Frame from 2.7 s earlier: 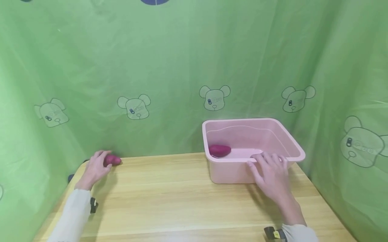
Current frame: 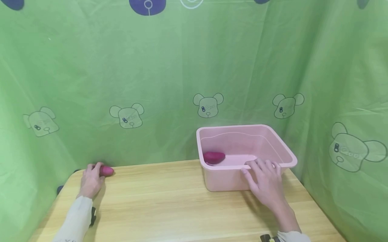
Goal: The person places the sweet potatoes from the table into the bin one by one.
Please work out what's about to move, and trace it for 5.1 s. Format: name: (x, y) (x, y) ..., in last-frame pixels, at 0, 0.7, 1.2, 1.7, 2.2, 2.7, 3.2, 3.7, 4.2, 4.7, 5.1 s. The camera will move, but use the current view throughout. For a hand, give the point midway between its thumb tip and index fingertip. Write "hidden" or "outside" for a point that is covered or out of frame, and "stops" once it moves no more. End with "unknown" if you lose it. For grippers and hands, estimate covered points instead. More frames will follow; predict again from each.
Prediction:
purple sweet potato: (104, 171) (105, 171) (103, 169) (103, 169) (105, 166) (104, 167) (100, 165) stops
left hand: (115, 170) (114, 170) (113, 168) (115, 169) (116, 165) (115, 166) (111, 163) stops

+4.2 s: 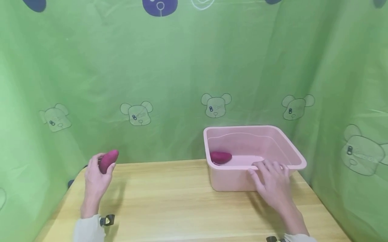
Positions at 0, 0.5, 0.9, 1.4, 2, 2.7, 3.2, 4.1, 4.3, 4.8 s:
purple sweet potato: (109, 161) (105, 159) (107, 159) (109, 158) (112, 158) (118, 157) (123, 158) (130, 160) (132, 160) (137, 161)
left hand: (119, 159) (117, 157) (119, 157) (121, 156) (124, 155) (130, 155) (135, 156) (143, 157) (145, 158) (150, 159)

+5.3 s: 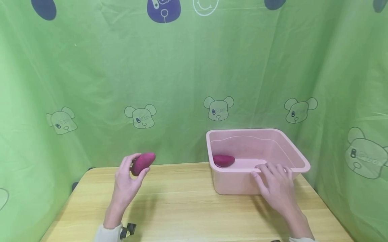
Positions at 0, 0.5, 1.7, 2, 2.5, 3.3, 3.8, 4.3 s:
purple sweet potato: (143, 163) (151, 165) (162, 164) (165, 163) (170, 162) (179, 159) (184, 158) (190, 156)
left hand: (156, 161) (163, 163) (175, 162) (178, 161) (183, 159) (191, 157) (196, 156) (201, 154)

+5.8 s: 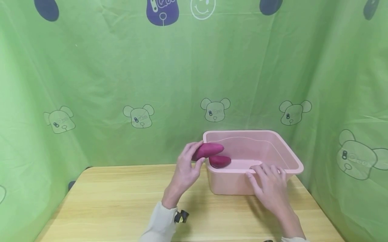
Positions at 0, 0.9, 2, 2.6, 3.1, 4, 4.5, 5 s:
purple sweet potato: (207, 151) (219, 150) (230, 152) (232, 156) (231, 160) (244, 163) stops
left hand: (213, 150) (226, 149) (238, 151) (240, 152) (242, 155) (238, 160) (231, 163) (222, 161)

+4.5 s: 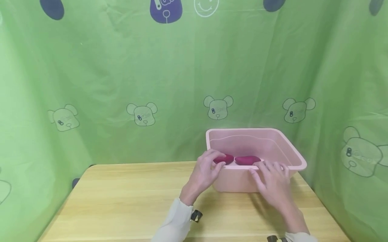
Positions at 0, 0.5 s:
left hand: (234, 160) (226, 159)

